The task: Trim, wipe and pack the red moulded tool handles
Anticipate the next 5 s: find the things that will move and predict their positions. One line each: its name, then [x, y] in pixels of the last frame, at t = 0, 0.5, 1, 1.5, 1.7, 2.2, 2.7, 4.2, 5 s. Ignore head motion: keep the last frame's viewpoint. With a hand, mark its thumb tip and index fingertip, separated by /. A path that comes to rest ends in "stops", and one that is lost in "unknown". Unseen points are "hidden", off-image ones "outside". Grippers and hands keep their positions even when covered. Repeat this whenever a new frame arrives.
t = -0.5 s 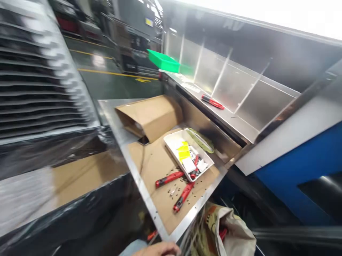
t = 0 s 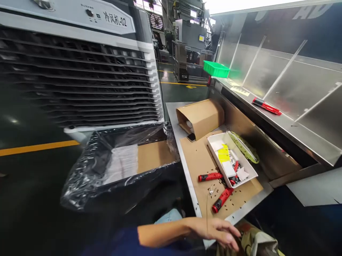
red handle with black grip: hidden [205, 174] [203, 146] [209, 146] [210, 146] [210, 145] [211, 144] [214, 145] [212, 149]
left hand: [233, 245]/[241, 243] [204, 173]/[211, 173] [204, 144]/[210, 145] [209, 145]/[216, 145] [211, 145]/[218, 146] [212, 145]/[217, 146] [211, 141]/[217, 145] [216, 140]/[217, 152] [213, 146]/[219, 151]

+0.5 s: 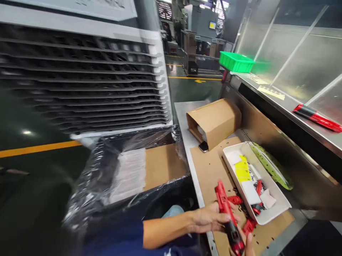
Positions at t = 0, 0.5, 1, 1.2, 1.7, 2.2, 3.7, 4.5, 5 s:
red handle with black grip: [229, 217] [222, 167] [230, 169] [232, 169] [231, 166] [232, 165] [239, 170] [235, 175] [236, 176]
small metal nippers: [231, 218] [231, 218] [231, 218] [231, 218] [231, 218] [231, 218] [231, 218] [238, 219] [236, 207]
left hand: [231, 221]/[236, 212] [226, 170]/[231, 167] [233, 171]/[239, 168] [236, 171]/[242, 169] [236, 170]/[241, 168] [234, 164]/[240, 164] [242, 164]/[242, 179] [236, 170]/[246, 179] [242, 171]/[252, 176]
right hand: [230, 222]/[245, 210] [231, 187]/[231, 187] [237, 184]/[236, 184] [239, 185]/[238, 185] [239, 182]/[238, 180] [239, 184]/[239, 182] [232, 204]/[235, 204] [239, 210]/[240, 216] [232, 205]/[243, 206]

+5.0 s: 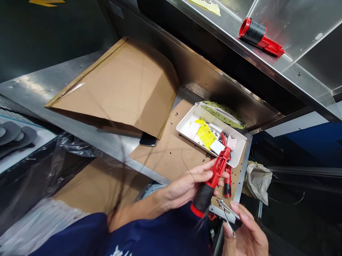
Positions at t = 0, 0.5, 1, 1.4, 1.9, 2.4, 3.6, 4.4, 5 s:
red handle with black grip: [212, 181] [210, 182] [211, 186] [211, 186] [212, 185] [214, 183] [218, 177] [219, 176] [200, 170]
small metal nippers: [227, 214] [215, 217] [211, 218] [210, 219] [217, 218] [215, 212] [229, 206] [231, 205] [229, 192]
left hand: [218, 173]/[226, 163] [223, 177]/[230, 164] [226, 182]/[231, 165] [228, 185]/[230, 164] [227, 178]/[231, 166] [229, 180]/[232, 164] [229, 174]/[232, 164] [228, 172]/[232, 165] [199, 181]/[205, 163]
right hand: [225, 224]/[237, 218] [216, 226]/[227, 226] [214, 225]/[221, 226] [215, 223]/[218, 228] [217, 226]/[226, 231] [218, 220]/[223, 226] [227, 225]/[234, 232] [229, 227]/[237, 231] [231, 188]/[226, 186]

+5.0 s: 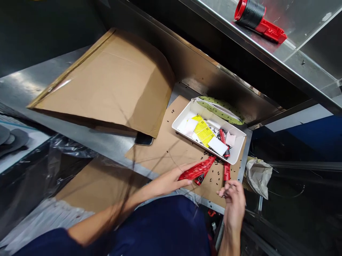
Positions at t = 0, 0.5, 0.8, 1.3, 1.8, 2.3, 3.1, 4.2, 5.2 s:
red handle with black grip: [196, 171] [187, 160] [182, 164] stops
red handle with black grip: [201, 177] [205, 178] [207, 179] [206, 181] [210, 186] [213, 185] [214, 185] [214, 185] [215, 188]
small metal nippers: [226, 194] [216, 201] [210, 206] [235, 223] [216, 221] [216, 219] [227, 223] [218, 220] [218, 221]
left hand: [195, 181]/[202, 162] [197, 164]/[197, 154] [208, 169]/[216, 173] [213, 176]/[223, 165] [213, 174]/[228, 168] [217, 175]/[230, 165] [218, 175]/[230, 163] [217, 174]/[230, 162] [219, 176]/[233, 166]

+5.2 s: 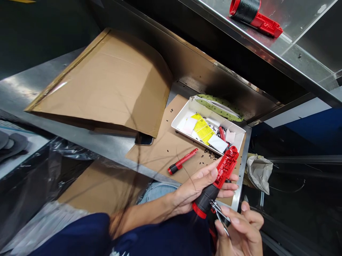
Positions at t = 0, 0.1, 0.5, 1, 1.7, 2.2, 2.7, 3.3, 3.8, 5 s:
red handle with black grip: [216, 182] [216, 182] [216, 182] [218, 182] [218, 182] [201, 156] [201, 155] [205, 163] [203, 162] [173, 150]
small metal nippers: [220, 215] [220, 215] [229, 217] [222, 215] [222, 212] [211, 179] hidden hidden hidden [206, 175]
left hand: [219, 171]/[233, 161] [220, 171]/[232, 161] [219, 170]/[232, 163] [218, 170]/[232, 160] [217, 168]/[231, 163] [201, 150]/[211, 147] [212, 162]/[209, 142] [217, 174]/[218, 155] [217, 175]/[217, 163] [174, 159]/[171, 156]
right hand: [214, 219]/[224, 225] [215, 219]/[224, 226] [225, 226]/[236, 233] [218, 221]/[227, 229] [222, 220]/[229, 228] [209, 175]/[211, 171] [221, 182]/[216, 179] [221, 179]/[217, 177] [220, 177]/[217, 174] [230, 182]/[232, 179]

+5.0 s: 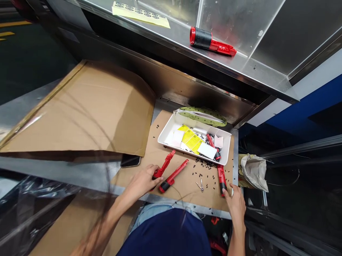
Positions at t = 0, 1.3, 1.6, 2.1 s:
red handle with black grip: [222, 180] [188, 187] stops
left hand: [163, 175]/[161, 172] [202, 200]/[211, 181] [204, 200]/[215, 183] [205, 199]/[212, 178]
right hand: [224, 187]/[227, 183] [210, 195]/[206, 196] [211, 197]/[207, 198] [211, 192]/[206, 192]

